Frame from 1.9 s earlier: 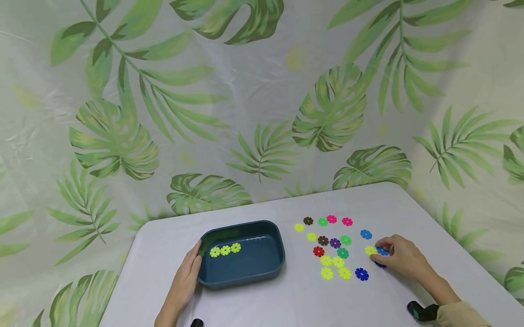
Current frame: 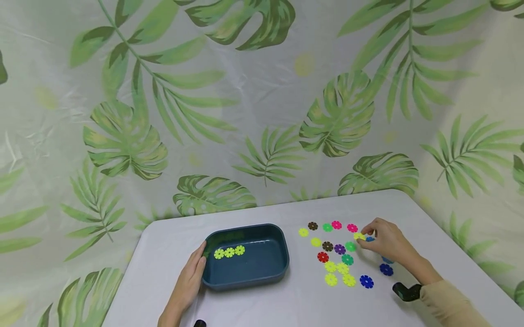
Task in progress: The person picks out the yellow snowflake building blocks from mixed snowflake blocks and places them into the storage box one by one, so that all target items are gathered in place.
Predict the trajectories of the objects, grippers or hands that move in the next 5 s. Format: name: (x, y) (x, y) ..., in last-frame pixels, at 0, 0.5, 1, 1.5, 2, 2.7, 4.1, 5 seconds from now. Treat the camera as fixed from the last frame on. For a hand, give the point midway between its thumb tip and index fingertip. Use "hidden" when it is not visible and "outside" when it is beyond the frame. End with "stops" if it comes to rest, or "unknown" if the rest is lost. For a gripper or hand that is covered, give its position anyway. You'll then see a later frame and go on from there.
yellow snowflake block: (359, 236) (328, 226) (295, 225) (273, 229) (258, 233) (246, 237) (246, 246) (245, 248)
right hand: (361, 238) (331, 228) (298, 226) (276, 229) (263, 233) (252, 238) (251, 246) (251, 247)

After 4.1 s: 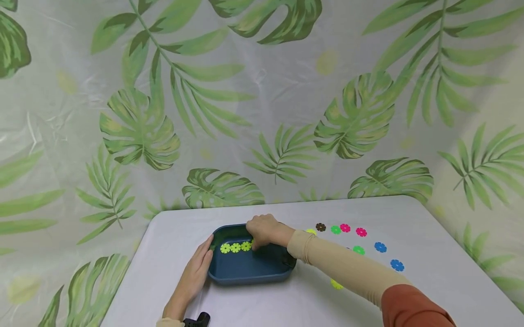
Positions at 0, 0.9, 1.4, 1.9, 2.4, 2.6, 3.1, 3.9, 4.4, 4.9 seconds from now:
right hand: (259, 243) (258, 245) (258, 244) (260, 244) (260, 242) (261, 235) (287, 212) (322, 222) (323, 230) (319, 232)

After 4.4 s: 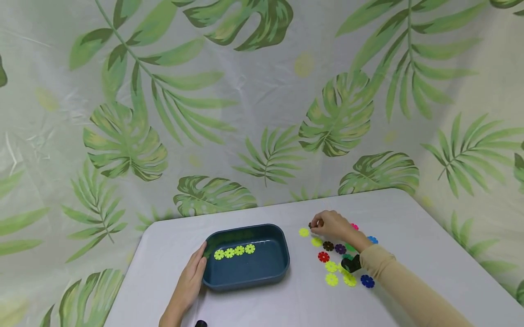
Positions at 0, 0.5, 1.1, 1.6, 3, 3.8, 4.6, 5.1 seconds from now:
yellow snowflake block: (304, 233) (304, 233) (304, 232) (304, 232) (297, 222) (274, 222) (256, 233) (252, 236)
right hand: (314, 228) (311, 231) (309, 231) (307, 231) (301, 223) (280, 222) (261, 234) (257, 237)

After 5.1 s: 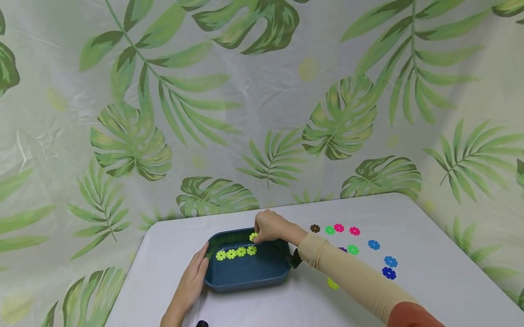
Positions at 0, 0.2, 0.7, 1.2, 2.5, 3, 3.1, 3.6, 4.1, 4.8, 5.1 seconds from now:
yellow snowflake block: (254, 237) (256, 239) (257, 242) (258, 246) (259, 248) (260, 248) stops
right hand: (259, 238) (262, 240) (264, 243) (264, 242) (262, 242) (263, 244) (263, 244) (264, 243) (275, 222) (321, 223) (328, 234)

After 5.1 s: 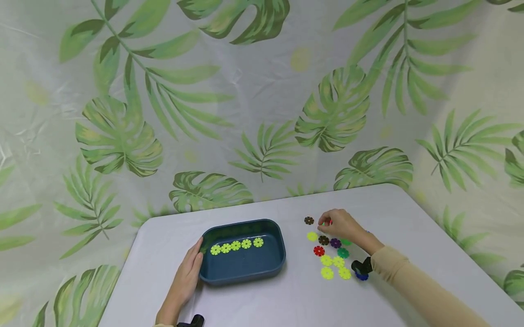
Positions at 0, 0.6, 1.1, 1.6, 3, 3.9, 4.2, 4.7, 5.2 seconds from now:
yellow snowflake block: (312, 236) (312, 236) (312, 237) (311, 236) (280, 216) (234, 233) (225, 242) (214, 251) (214, 257)
right hand: (321, 226) (320, 237) (316, 237) (315, 236) (285, 216) (239, 233) (231, 242) (223, 251) (220, 256)

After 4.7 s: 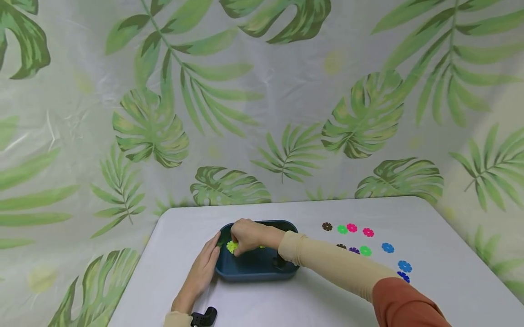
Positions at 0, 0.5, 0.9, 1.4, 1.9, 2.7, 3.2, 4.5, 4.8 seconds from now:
yellow snowflake block: (232, 247) (230, 253) (231, 255) (231, 257) stops
right hand: (240, 248) (236, 253) (236, 255) (236, 257) (236, 256) (259, 220) (318, 214) (370, 282) (367, 285)

